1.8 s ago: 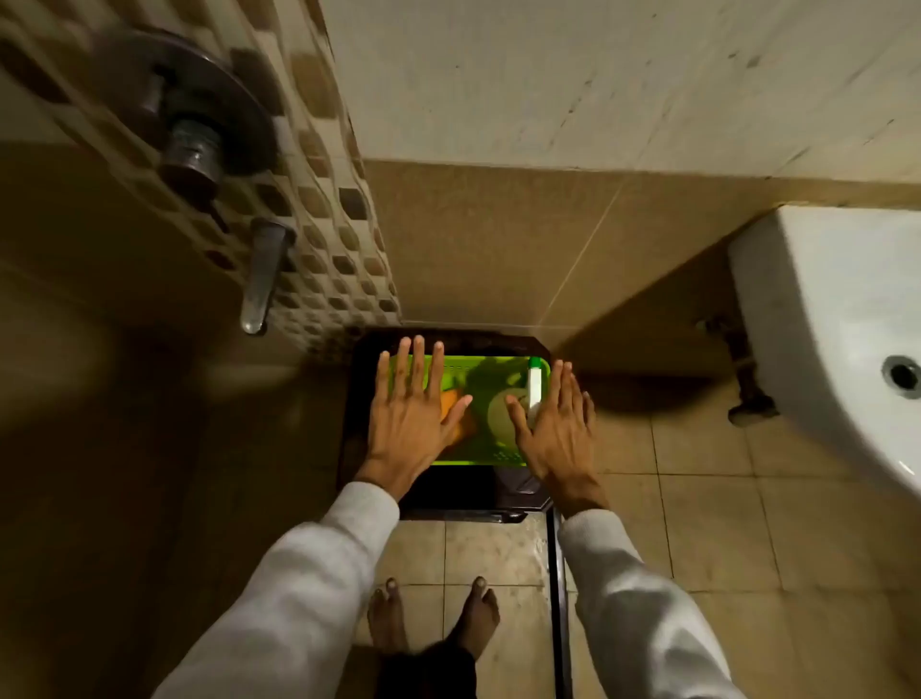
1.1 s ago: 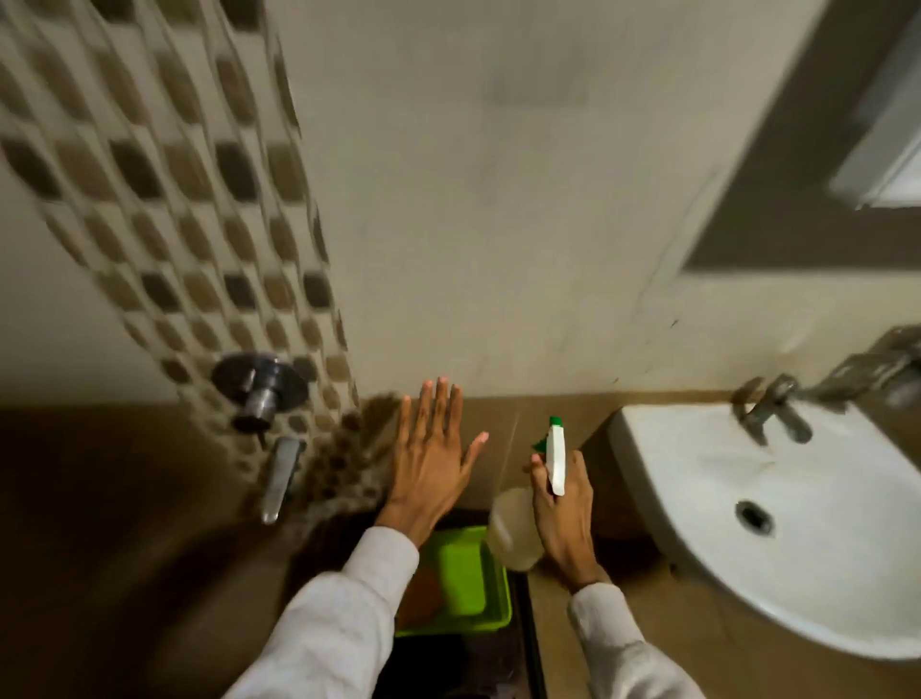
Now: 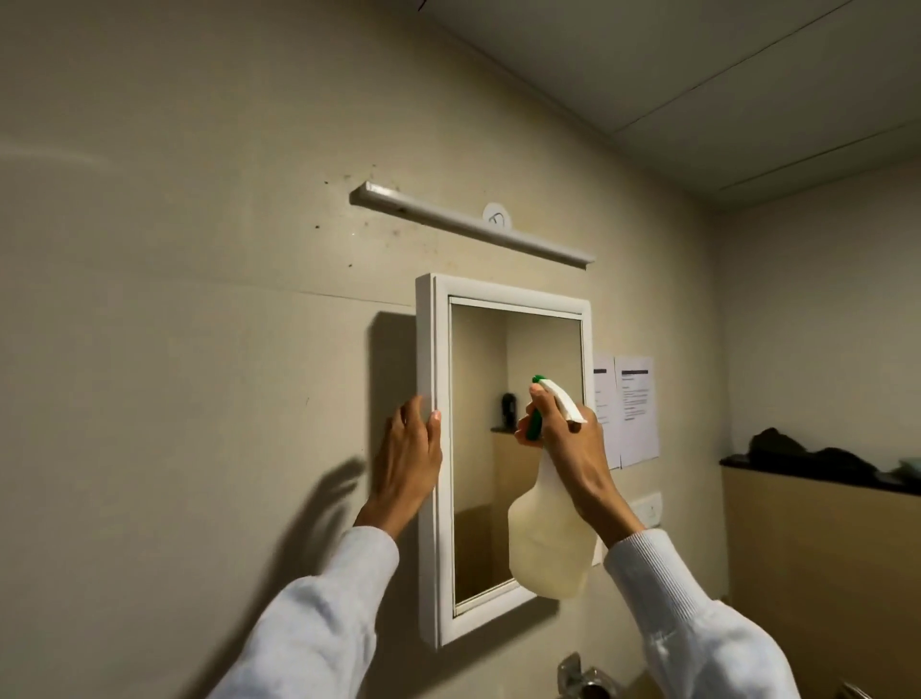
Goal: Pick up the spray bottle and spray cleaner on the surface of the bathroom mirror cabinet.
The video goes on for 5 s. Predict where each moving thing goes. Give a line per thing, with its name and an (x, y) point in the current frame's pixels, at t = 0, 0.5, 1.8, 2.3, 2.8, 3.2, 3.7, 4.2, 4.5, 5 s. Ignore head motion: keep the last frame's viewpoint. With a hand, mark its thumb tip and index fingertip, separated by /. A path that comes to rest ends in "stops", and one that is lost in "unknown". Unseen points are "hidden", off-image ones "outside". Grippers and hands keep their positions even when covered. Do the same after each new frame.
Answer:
translucent spray bottle with green nozzle: (551, 512) (567, 438) (686, 446) (635, 523) (656, 538) (688, 546) (714, 583) (683, 617) (655, 658) outside
left hand: (435, 409)/(422, 393) (441, 373)/(417, 356) stops
right hand: (544, 388)/(532, 402) (551, 325)/(536, 369) (669, 344)/(662, 378) (598, 410)/(580, 452) (628, 425)/(608, 462) (652, 436)/(644, 474) (674, 474)/(668, 512) (644, 506)/(626, 546) (606, 544)/(600, 599) (622, 594)/(613, 644)

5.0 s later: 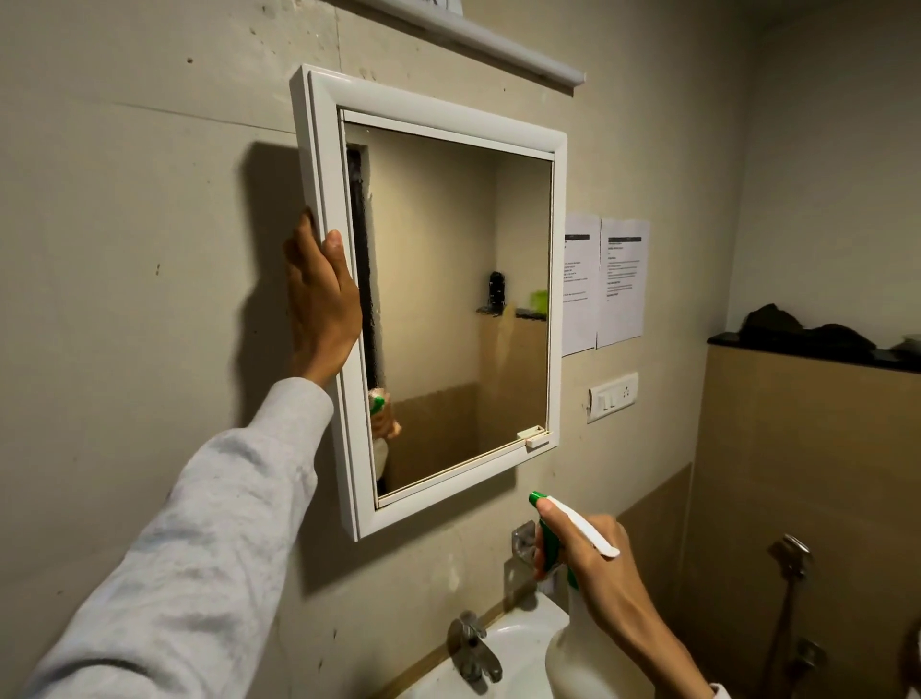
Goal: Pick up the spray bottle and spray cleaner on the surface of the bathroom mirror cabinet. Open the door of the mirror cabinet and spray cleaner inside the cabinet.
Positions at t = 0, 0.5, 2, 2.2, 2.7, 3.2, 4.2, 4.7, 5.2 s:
translucent spray bottle with green nozzle: (587, 634) (643, 593) (726, 485) (750, 464) (816, 440) (762, 446) (661, 358) (562, 363) (671, 425)
white mirrored cabinet door: (456, 303) (456, 303) (437, 302) (449, 300) (564, 303) (571, 339) (459, 358) (448, 359) (452, 352)
left hand: (330, 236)/(309, 216) (329, 236)/(306, 216) (557, 445)/(546, 448) (560, 437)/(549, 439) (627, 476)/(611, 487) (569, 187)/(484, 142) outside/(274, 3) outside/(280, 33) outside/(286, 61)
right hand: (547, 503)/(533, 553) (624, 465)/(604, 501) (716, 381)/(682, 411) (733, 365)/(704, 390) (788, 352)/(750, 388) (732, 368)/(694, 402) (641, 159)/(601, 240) (537, 227)/(521, 264) (624, 285)/(601, 341)

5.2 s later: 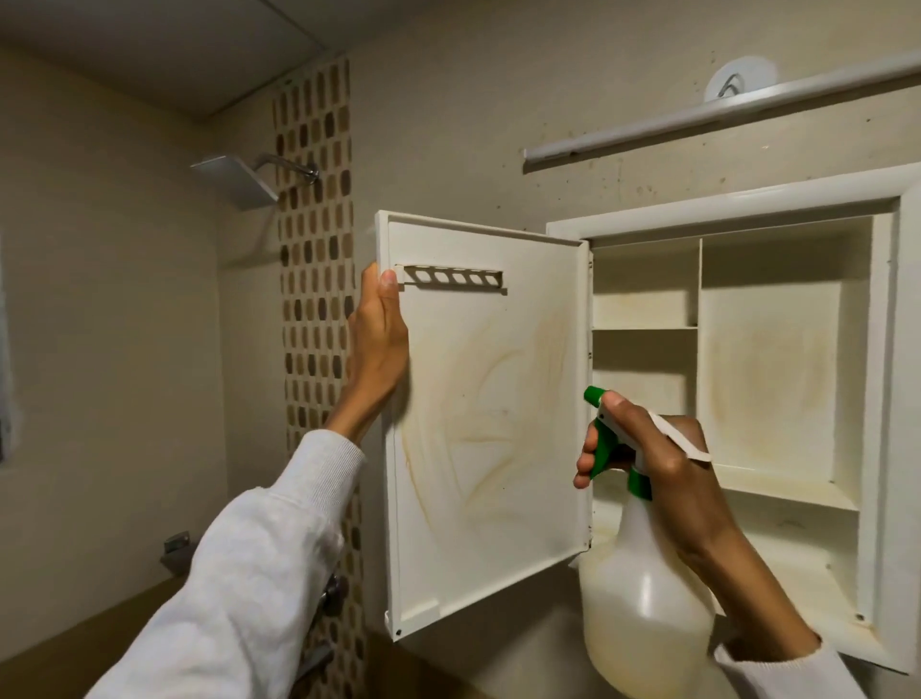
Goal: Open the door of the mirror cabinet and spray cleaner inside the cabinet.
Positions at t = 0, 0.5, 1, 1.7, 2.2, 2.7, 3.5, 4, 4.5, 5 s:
translucent spray bottle with green nozzle: (643, 569) (627, 646) outside outside outside (645, 483) (809, 538) (798, 676) outside outside
white mirrored cabinet door: (489, 415) (490, 409) (485, 399) (482, 399) (486, 403) (481, 420) (478, 408) (479, 401) stops
left hand: (388, 274)/(406, 287) (389, 277)/(405, 293) (387, 279)/(402, 289) (388, 278)/(402, 279) (388, 273)/(407, 295) (389, 273)/(411, 285) (366, 281)/(383, 274) unknown
right hand: (603, 397)/(584, 443) (595, 486)/(574, 528) (641, 538)/(622, 583) (637, 624)/(618, 681) (666, 578)/(664, 614) (645, 365)/(640, 400) (819, 389)/(801, 429) (790, 515)/(779, 549) (798, 644)/(787, 681) (661, 596)/(654, 628)

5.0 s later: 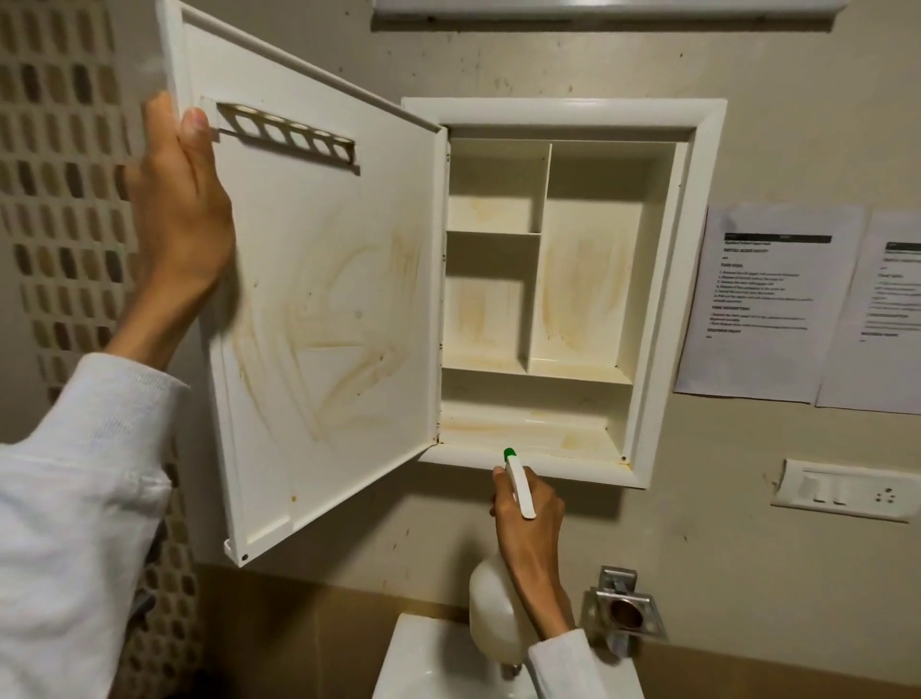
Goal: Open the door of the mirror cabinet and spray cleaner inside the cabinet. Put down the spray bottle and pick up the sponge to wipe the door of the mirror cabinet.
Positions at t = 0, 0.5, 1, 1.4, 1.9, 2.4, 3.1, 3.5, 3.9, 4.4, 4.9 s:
translucent spray bottle with green nozzle: (501, 584) (484, 499) (490, 443) (501, 382) (622, 380) (618, 467) outside outside outside outside outside
white mirrored cabinet door: (328, 288) (328, 298) (326, 313) (327, 314) (323, 313) (326, 304) (209, 487) stops
left hand: (181, 101)/(211, 133) (183, 105)/(213, 143) (184, 108)/(207, 128) (187, 111)/(204, 140) (192, 111)/(207, 138) (177, 129)/(183, 122) outside outside outside outside outside
right hand: (500, 468)/(494, 494) (484, 392)/(477, 412) (492, 329)/(482, 354) (502, 262)/(499, 304) (652, 239)/(633, 286) (624, 320)/(601, 346) outside (116, 678)/outside (183, 696)/outside outside outside

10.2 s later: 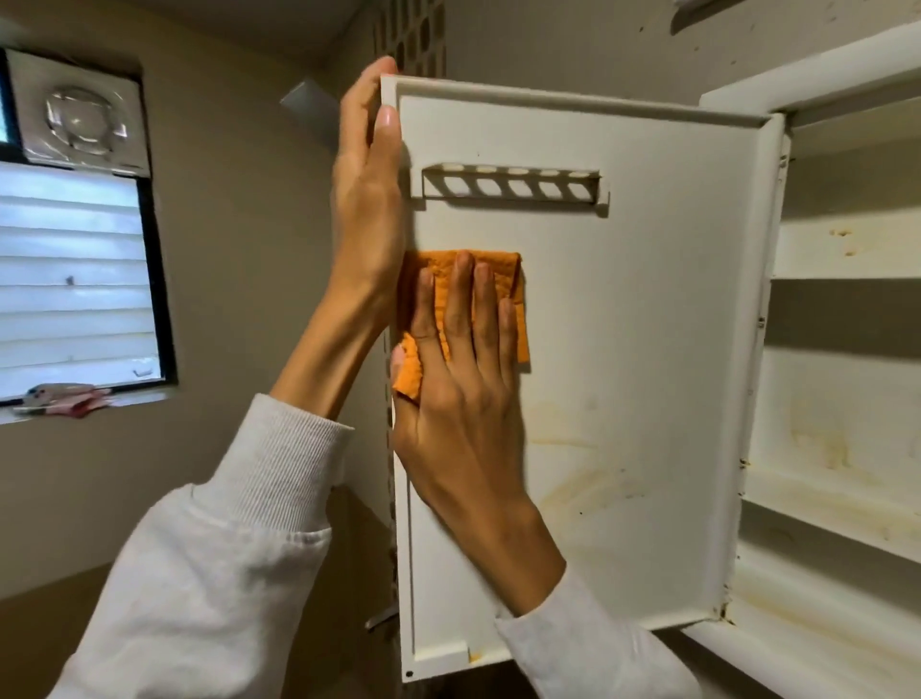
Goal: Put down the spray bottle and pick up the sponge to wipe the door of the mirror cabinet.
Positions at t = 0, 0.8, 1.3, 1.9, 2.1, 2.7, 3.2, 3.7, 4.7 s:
white mirrored cabinet door: (578, 368) (562, 355) (551, 346) (559, 360) (554, 362) (553, 379) (561, 388) (564, 375) (571, 356)
orange sponge cloth: (460, 317) (703, 438) (455, 524) (666, 543) (491, 603) (687, 621) (593, 661) (570, 676) (524, 684)
left hand: (389, 127)/(389, 90) (395, 417)/(385, 367) (378, 436)/(395, 394) (385, 485)/(430, 460) (379, 482)/(424, 463) (388, 490)/(422, 467) (382, 490)/(403, 475) (379, 489)/(403, 460) (379, 485)/(435, 482)
right hand: (407, 344)/(434, 273) (668, 450)/(698, 395) (410, 554)/(432, 482) (622, 545)/(679, 513) (428, 615)/(473, 557) (681, 644)/(677, 588) (557, 667)/(579, 660) (622, 605)/(592, 637) outside/(493, 685)

